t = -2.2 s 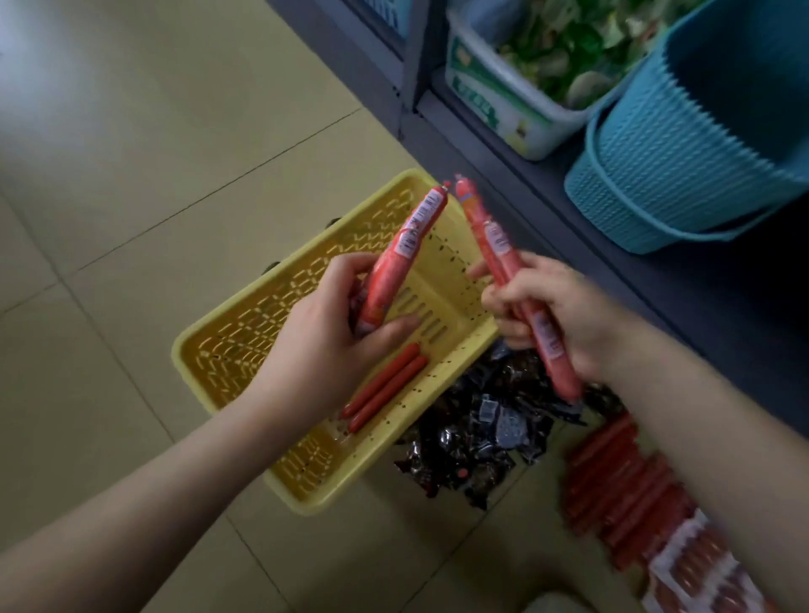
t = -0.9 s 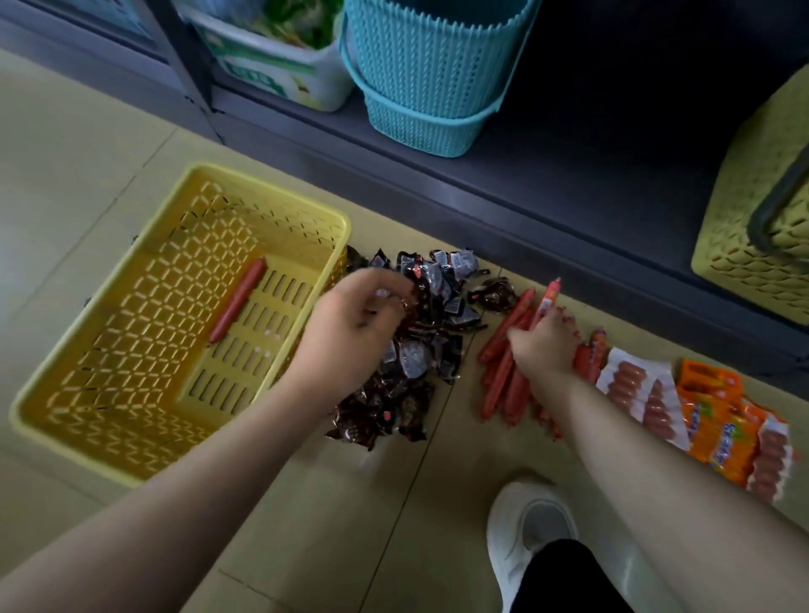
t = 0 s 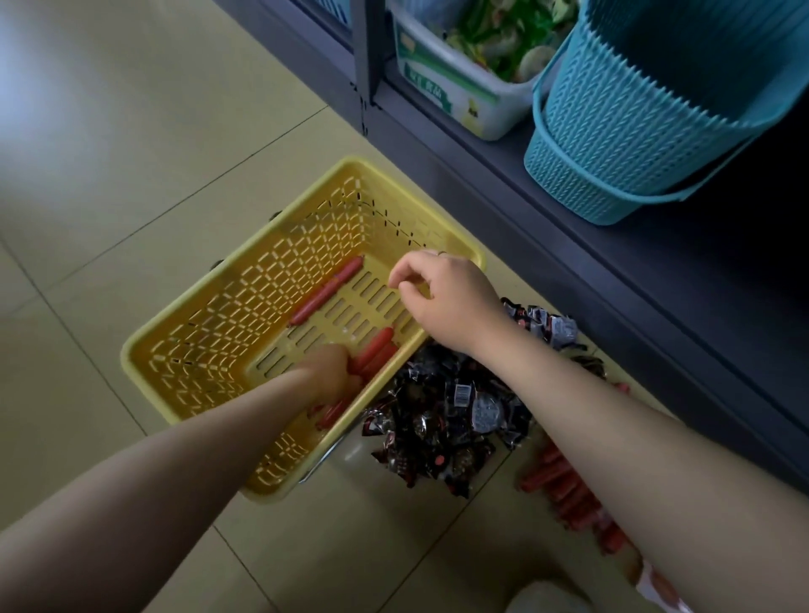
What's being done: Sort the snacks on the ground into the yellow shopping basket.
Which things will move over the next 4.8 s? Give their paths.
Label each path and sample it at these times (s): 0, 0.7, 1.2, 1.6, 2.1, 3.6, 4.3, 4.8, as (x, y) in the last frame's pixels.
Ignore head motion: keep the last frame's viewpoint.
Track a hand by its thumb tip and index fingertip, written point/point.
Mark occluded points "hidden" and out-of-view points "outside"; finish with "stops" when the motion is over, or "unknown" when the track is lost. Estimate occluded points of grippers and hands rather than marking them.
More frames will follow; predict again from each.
yellow plastic basket: (303, 322) (303, 322) (303, 322) (303, 322) (303, 322) (303, 322) (313, 324) (319, 273)
red sausage stick: (363, 356) (414, 274) (412, 273) (470, 278) (501, 319) hidden hidden hidden
red sausage stick: (365, 374) (349, 355) (365, 226) (447, 269) (484, 314) hidden hidden hidden
red sausage stick: (326, 289) (326, 289) (330, 285) (334, 282) (363, 313) hidden hidden hidden
left hand: (360, 372)/(357, 374) (339, 370)/(330, 361) (364, 261)/(374, 257) (329, 325)/(325, 294) (367, 329)/(348, 336) (516, 417)/(536, 400) (303, 376)/(324, 346) (208, 383)/(192, 346)
right hand: (405, 276)/(390, 281) (400, 246)/(393, 250) (371, 236)/(377, 251) (445, 235)/(442, 244) (473, 285)/(467, 280) (585, 447)/(636, 406) (406, 333)/(435, 321) (419, 323)/(438, 304)

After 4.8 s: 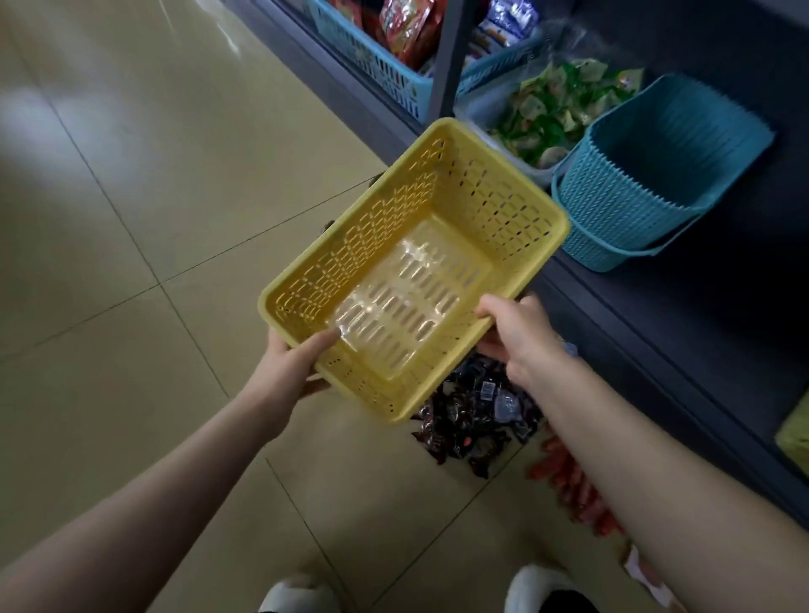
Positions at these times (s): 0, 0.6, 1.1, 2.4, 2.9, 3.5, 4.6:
yellow plastic basket: (415, 272) (664, 330) (806, 272) (775, 261) (775, 261) (775, 261) (805, 236)
yellow plastic basket: (796, 436) (796, 436) (796, 436) outside (730, 463) (482, 305) (392, 256)
left hand: (343, 331)/(320, 314) (594, 363)/(571, 319) (741, 317)/(717, 278) outside (761, 355)/(765, 321) (449, 221)/(456, 193) (473, 290)/(492, 269)
right hand: (476, 312)/(487, 303) (765, 353)/(732, 358) outside outside outside (567, 340)/(561, 347) (732, 296)/(730, 258)

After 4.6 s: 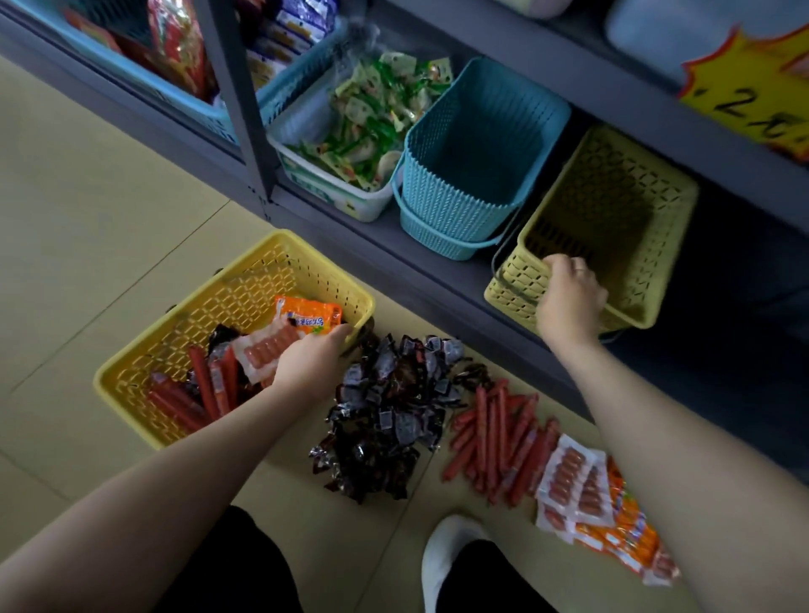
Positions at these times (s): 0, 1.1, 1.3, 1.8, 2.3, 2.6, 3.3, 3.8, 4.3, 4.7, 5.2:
yellow plastic basket: (597, 234) (596, 266) stops
yellow plastic basket: (234, 341) (241, 364) (212, 424) stops
white mini sausage pack: (268, 348) (268, 348) (126, 480) (202, 402) (237, 395) (224, 397) (466, 347) hidden hidden hidden hidden
orange snack pack: (310, 315) (310, 315) (310, 315) (310, 315) (184, 397) (269, 376) (459, 330) (579, 472) hidden hidden hidden
orange snack pack: (755, 446) (755, 446) (755, 446) (279, 441) (267, 439) (215, 419) (413, 401) (557, 430) (601, 495) (596, 461) hidden
left hand: (335, 346)/(350, 314) (245, 467)/(213, 479) (196, 488)/(192, 497) (248, 454)/(244, 419) (247, 453)/(234, 448) (201, 421)/(184, 413) (425, 388)/(427, 353) (553, 426)/(554, 392) (533, 449)/(545, 448) (445, 386)/(460, 383) (239, 413)/(240, 389)
right hand: (558, 292)/(551, 256) (286, 415)/(279, 407) (219, 427)/(234, 420) (249, 370)/(257, 361) (283, 391)/(272, 349) (280, 406)/(275, 399) (447, 386)/(436, 350) (529, 440)/(544, 422) (588, 478)/(628, 486) (519, 409)/(506, 402) (289, 359)/(270, 363)

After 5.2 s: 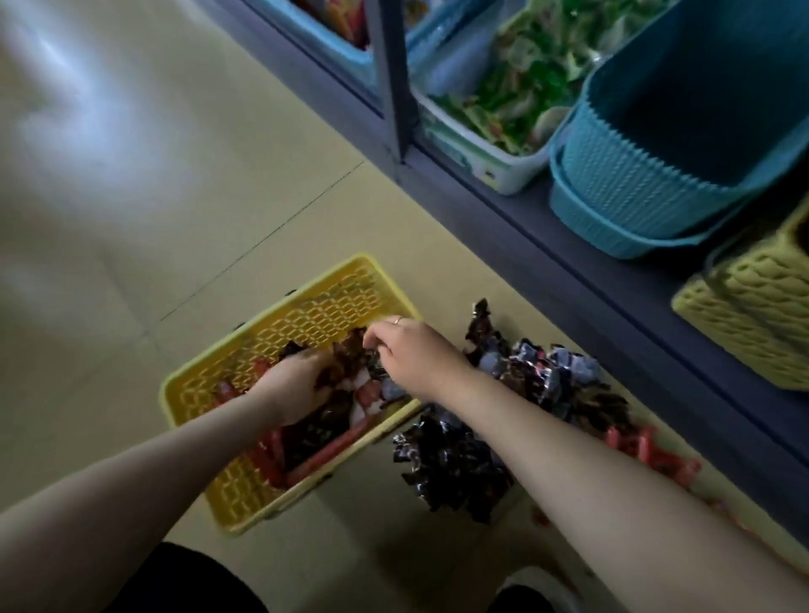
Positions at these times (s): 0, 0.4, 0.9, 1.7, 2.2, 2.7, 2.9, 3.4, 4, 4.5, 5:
handful of dark snack packets: hidden (378, 357) (374, 377) (516, 387) hidden hidden hidden hidden hidden hidden hidden
handful of dark snack packets: hidden (325, 407) (338, 384) (366, 367) (440, 465) hidden hidden hidden hidden hidden hidden
bunch of red sausage sticks: hidden hidden hidden (238, 420) (238, 420) (263, 450) (264, 444) (272, 445) (266, 430) (305, 390) (578, 448)
bunch of red sausage sticks: hidden hidden hidden hidden (299, 420) (299, 420) (284, 433) (281, 424) (305, 431) (354, 344) (653, 475)
left hand: (331, 381)/(338, 355) (313, 393)/(333, 355) (333, 397)/(348, 379) (378, 380)/(362, 336) (419, 467)/(445, 430) (273, 399)/(260, 370) (249, 427)/(245, 382) (256, 430)/(270, 401) (221, 432)/(214, 418) (289, 438)/(268, 434) (570, 490)/(546, 468)
right hand: (387, 340)/(368, 339) (400, 372)/(375, 341) (384, 404)/(379, 370) (493, 388)/(505, 374) (491, 372)/(487, 362) (331, 375)/(320, 371) (293, 417)/(259, 410) (304, 385)/(285, 378) (344, 389)/(300, 376) (386, 384)/(384, 362) (619, 492)/(633, 494)

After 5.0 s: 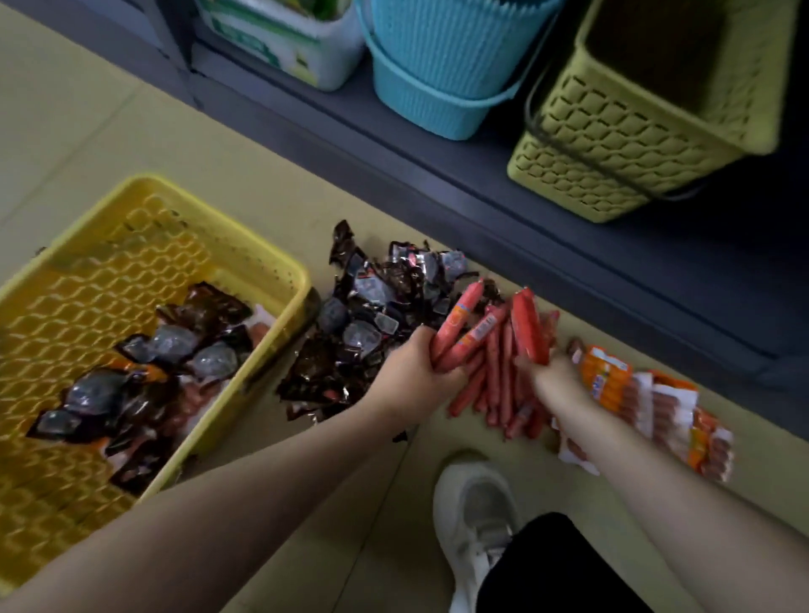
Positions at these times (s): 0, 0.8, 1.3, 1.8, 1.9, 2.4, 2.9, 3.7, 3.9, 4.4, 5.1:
handful of dark snack packets: (101, 402) (101, 402) (68, 414) (141, 399) (143, 402) (90, 409) (343, 434) (324, 445) hidden hidden hidden
handful of dark snack packets: (190, 350) (190, 350) (169, 357) (168, 341) (158, 349) (204, 372) (331, 236) (376, 331) hidden hidden hidden
orange snack pack: (142, 370) (142, 370) (142, 370) (142, 370) (142, 370) (142, 370) (142, 370) (142, 370) (142, 370) (154, 381) (153, 374)
white mini sausage pack: hidden hidden hidden hidden hidden hidden (184, 346) (184, 346) (184, 346) (184, 346) (209, 350)
white mini sausage pack: hidden hidden hidden hidden hidden hidden (84, 467) (84, 467) (97, 460) (122, 446) (148, 433)
left hand: (468, 364)/(442, 354) (433, 367)/(450, 340) (73, 417)/(67, 376) (176, 423)/(150, 358) (171, 418)/(145, 360) (121, 421)/(80, 370) (349, 479)/(336, 392) (234, 431)/(254, 394) (148, 392)/(143, 344) (182, 401)/(130, 373) (159, 414)/(181, 364)
right hand: (508, 358)/(519, 358) (443, 333)/(428, 307) (157, 358)/(169, 349) (221, 385)/(177, 357) (184, 376)/(160, 328) (220, 399)/(152, 334) (321, 272)/(309, 181) (324, 360)/(326, 290) (304, 318)/(333, 307) (169, 347)/(182, 347) (233, 347)/(227, 334)

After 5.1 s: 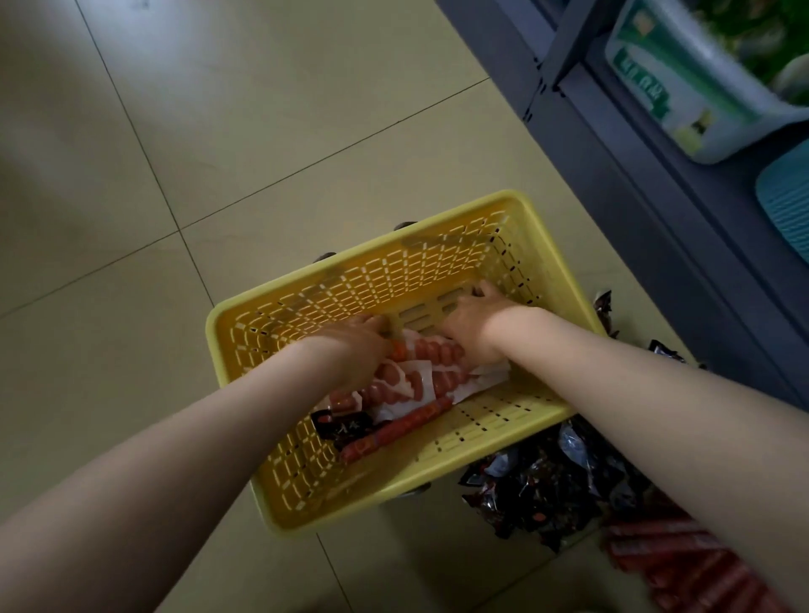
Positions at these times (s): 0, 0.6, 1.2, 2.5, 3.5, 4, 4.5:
orange snack pack: (386, 348) (355, 369) (310, 385) outside outside hidden hidden
white mini sausage pack: (432, 350) (417, 359) (385, 383) outside hidden hidden hidden
white mini sausage pack: (394, 389) (394, 389) (382, 403) outside hidden hidden hidden
white mini sausage pack: (461, 377) hidden hidden hidden hidden (430, 378) (432, 341)
white mini sausage pack: (354, 392) (331, 400) (342, 374) (342, 374) (342, 374) (336, 362) (341, 356)
left hand: (371, 383)/(398, 344) (337, 375)/(351, 335) (301, 383)/(306, 330) outside (648, 393)/(707, 419) (350, 351)/(351, 325) (331, 373)/(354, 337)
right hand: (455, 361)/(447, 341) (421, 376)/(409, 332) (402, 391)/(397, 376) outside (776, 511)/(746, 476) (468, 367)/(448, 360) (446, 336)/(442, 320)

